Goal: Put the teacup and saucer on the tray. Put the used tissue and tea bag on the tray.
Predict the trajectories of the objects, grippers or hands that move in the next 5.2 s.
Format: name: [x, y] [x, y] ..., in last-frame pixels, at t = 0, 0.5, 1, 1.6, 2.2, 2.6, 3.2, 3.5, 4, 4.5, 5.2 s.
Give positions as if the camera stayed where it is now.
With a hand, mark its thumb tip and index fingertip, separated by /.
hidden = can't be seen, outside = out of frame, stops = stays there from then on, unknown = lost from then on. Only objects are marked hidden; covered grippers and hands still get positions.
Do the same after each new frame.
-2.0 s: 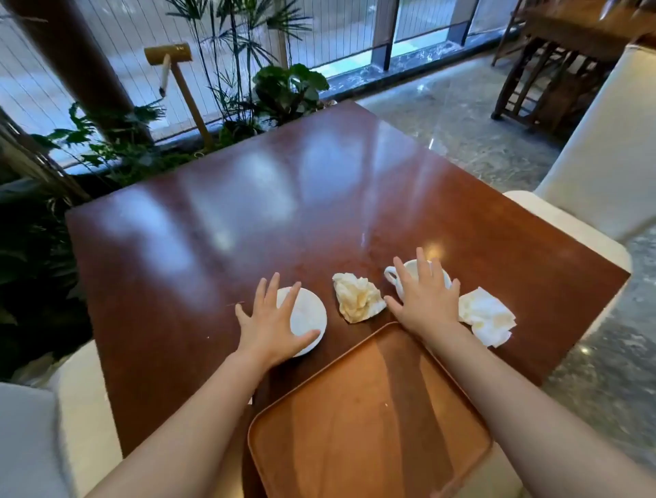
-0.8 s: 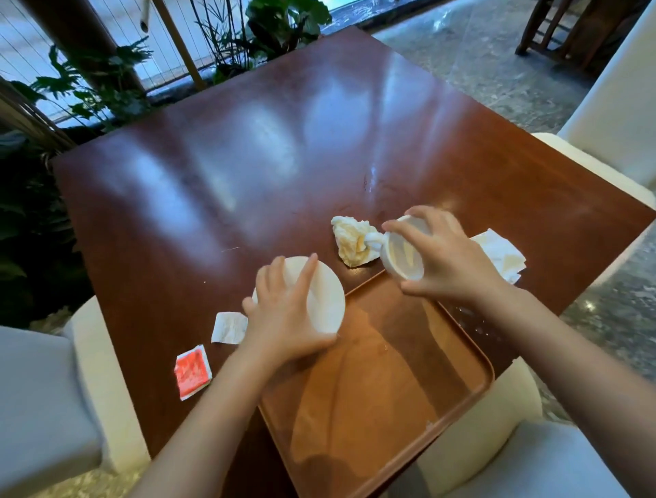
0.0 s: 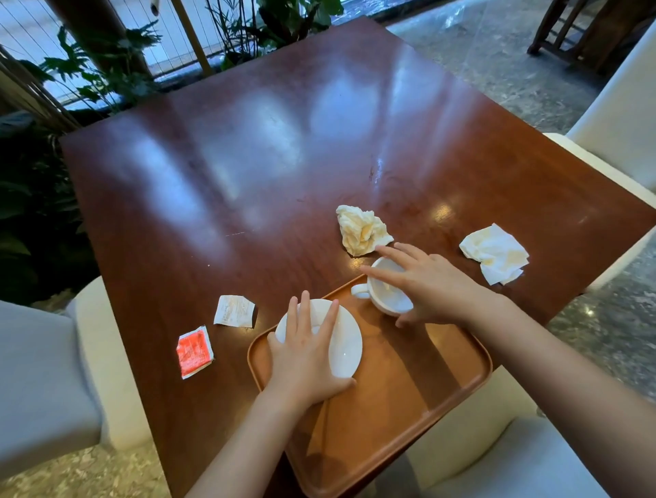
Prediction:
brown-stained crumpled tissue: [362, 230] [362, 230] [362, 230] [370, 234] [358, 279] [409, 353] [400, 347] [398, 346] [394, 348] stops
white crumpled tissue: [495, 254] [495, 254] [495, 254] [483, 242] [463, 307] [444, 333] [444, 331] [441, 332] [454, 346] stops
red tea bag packet: [194, 351] [194, 351] [194, 351] [194, 351] [194, 351] [194, 351] [194, 351] [194, 351] [194, 351] [198, 349] [246, 358]
white stained tea bag: [235, 311] [235, 311] [235, 311] [235, 311] [235, 311] [235, 311] [235, 311] [235, 311] [235, 311] [226, 307] [270, 341]
left hand: [357, 377]/[335, 296] [350, 373]/[326, 299] [348, 260]/[345, 224] [358, 236]/[364, 222] [360, 299]/[360, 266] [411, 377]/[412, 341] [397, 372]/[400, 331] [397, 380]/[404, 338] [300, 376]/[295, 332] [193, 376]/[195, 341] [224, 383]/[228, 378]
right hand: [393, 320]/[362, 262] [406, 310]/[366, 262] [439, 260]/[438, 228] [485, 257]/[478, 257] [469, 333]/[464, 316] [452, 359]/[446, 345] [448, 369]/[444, 347] [456, 365]/[452, 354] [358, 362]/[350, 336] [235, 320]/[218, 304] [271, 362]/[267, 354]

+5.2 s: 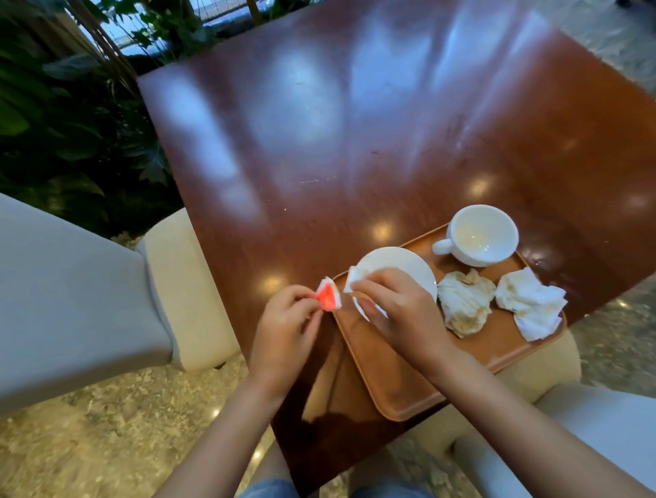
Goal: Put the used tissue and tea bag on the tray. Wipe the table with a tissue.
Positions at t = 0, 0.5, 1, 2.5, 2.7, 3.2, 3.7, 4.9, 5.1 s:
white crumpled tissue: [531, 303] [531, 303] [531, 303] [531, 303] [531, 303] [431, 248] [587, 263] [481, 355] [504, 333]
red tea bag packet: [328, 295] [413, 355] [310, 287] stops
white stained tea bag: [356, 279] [445, 339] [347, 277] stops
orange-brown tray: [446, 316] [446, 316] [446, 316] [349, 254] stops
left hand: [315, 312]/[319, 308] [417, 376]/[409, 358] [449, 416]/[460, 387] [349, 325]/[354, 302] [391, 330]/[400, 301] [441, 362]/[446, 314] stops
right hand: [364, 296]/[358, 289] [449, 361]/[445, 349] [516, 327]/[516, 298] [430, 271]/[445, 260] [431, 269]/[430, 240] [449, 255]/[439, 247] [605, 289]/[593, 262] [507, 387]/[491, 357] [546, 341]/[530, 315]

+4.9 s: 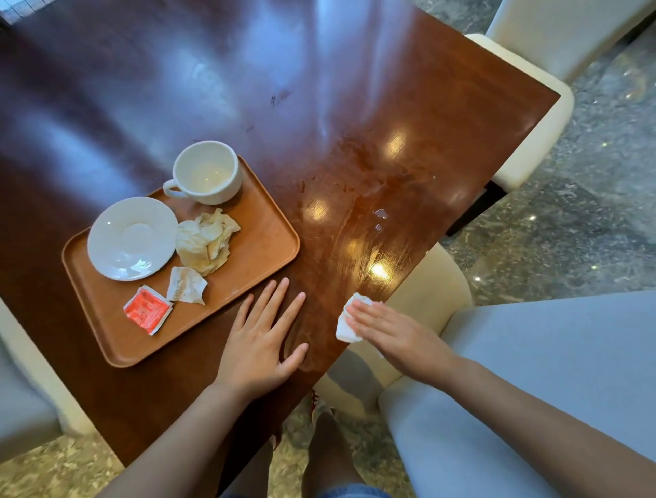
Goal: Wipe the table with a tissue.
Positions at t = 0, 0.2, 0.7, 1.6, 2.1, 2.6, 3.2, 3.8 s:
white crumpled tissue: [353, 318] [364, 291] [404, 182] [338, 276] [325, 311] [315, 385] [305, 322] [202, 240]
left hand: [306, 341]/[300, 290] [306, 341]/[300, 290] [306, 342]/[301, 290] [306, 340]/[301, 291] [306, 340]/[301, 291] [303, 340]/[299, 291] [304, 340]/[299, 292] [293, 347]/[291, 298]
right hand: [375, 342]/[350, 321] [391, 289]/[373, 268] [415, 196]/[406, 178] [365, 289]/[344, 279] [364, 320]/[339, 309] [354, 369]/[342, 362] [369, 342]/[346, 325] [291, 243]/[278, 234]

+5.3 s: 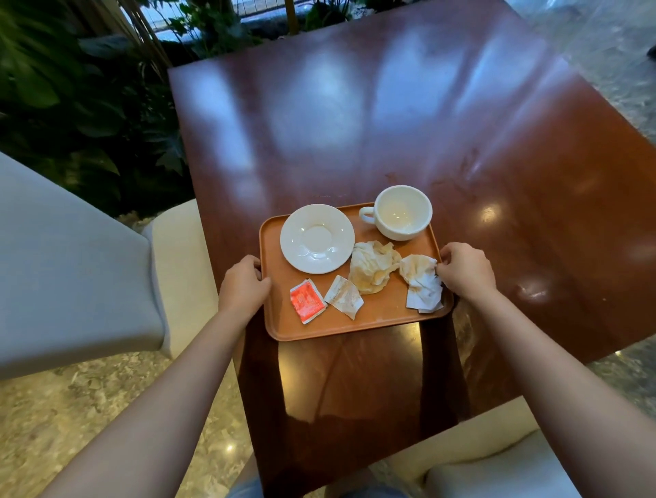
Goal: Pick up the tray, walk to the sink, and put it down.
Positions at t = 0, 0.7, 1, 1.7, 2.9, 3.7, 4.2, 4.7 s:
orange-brown tray: [353, 272] [345, 268] [313, 254] outside outside outside outside outside
left hand: [267, 274]/[260, 266] [249, 277]/[248, 264] [201, 276]/[196, 263] outside unknown
right hand: [445, 265]/[441, 264] [437, 259]/[432, 251] [417, 228]/[409, 222] [142, 297]/[98, 315] outside outside outside outside

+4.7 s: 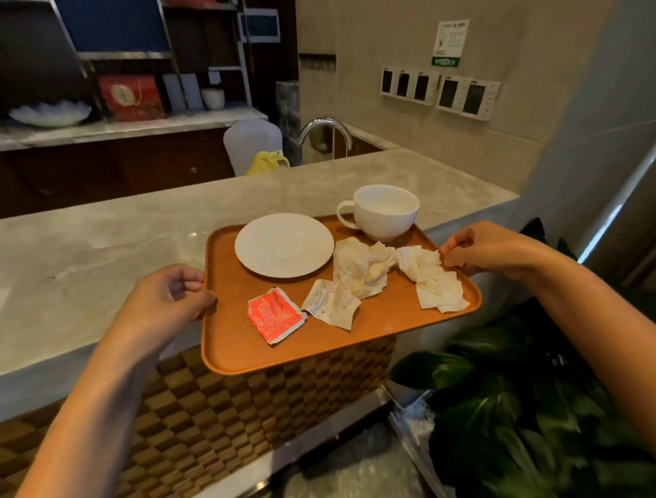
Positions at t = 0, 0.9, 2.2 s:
orange-brown tray: [334, 290] [322, 197] [321, 206]
left hand: [212, 287]/[216, 279] [255, 204]/[257, 198] [267, 215]/[259, 208]
right hand: [439, 258]/[437, 258] [380, 180]/[376, 178] [373, 187]/[374, 186]

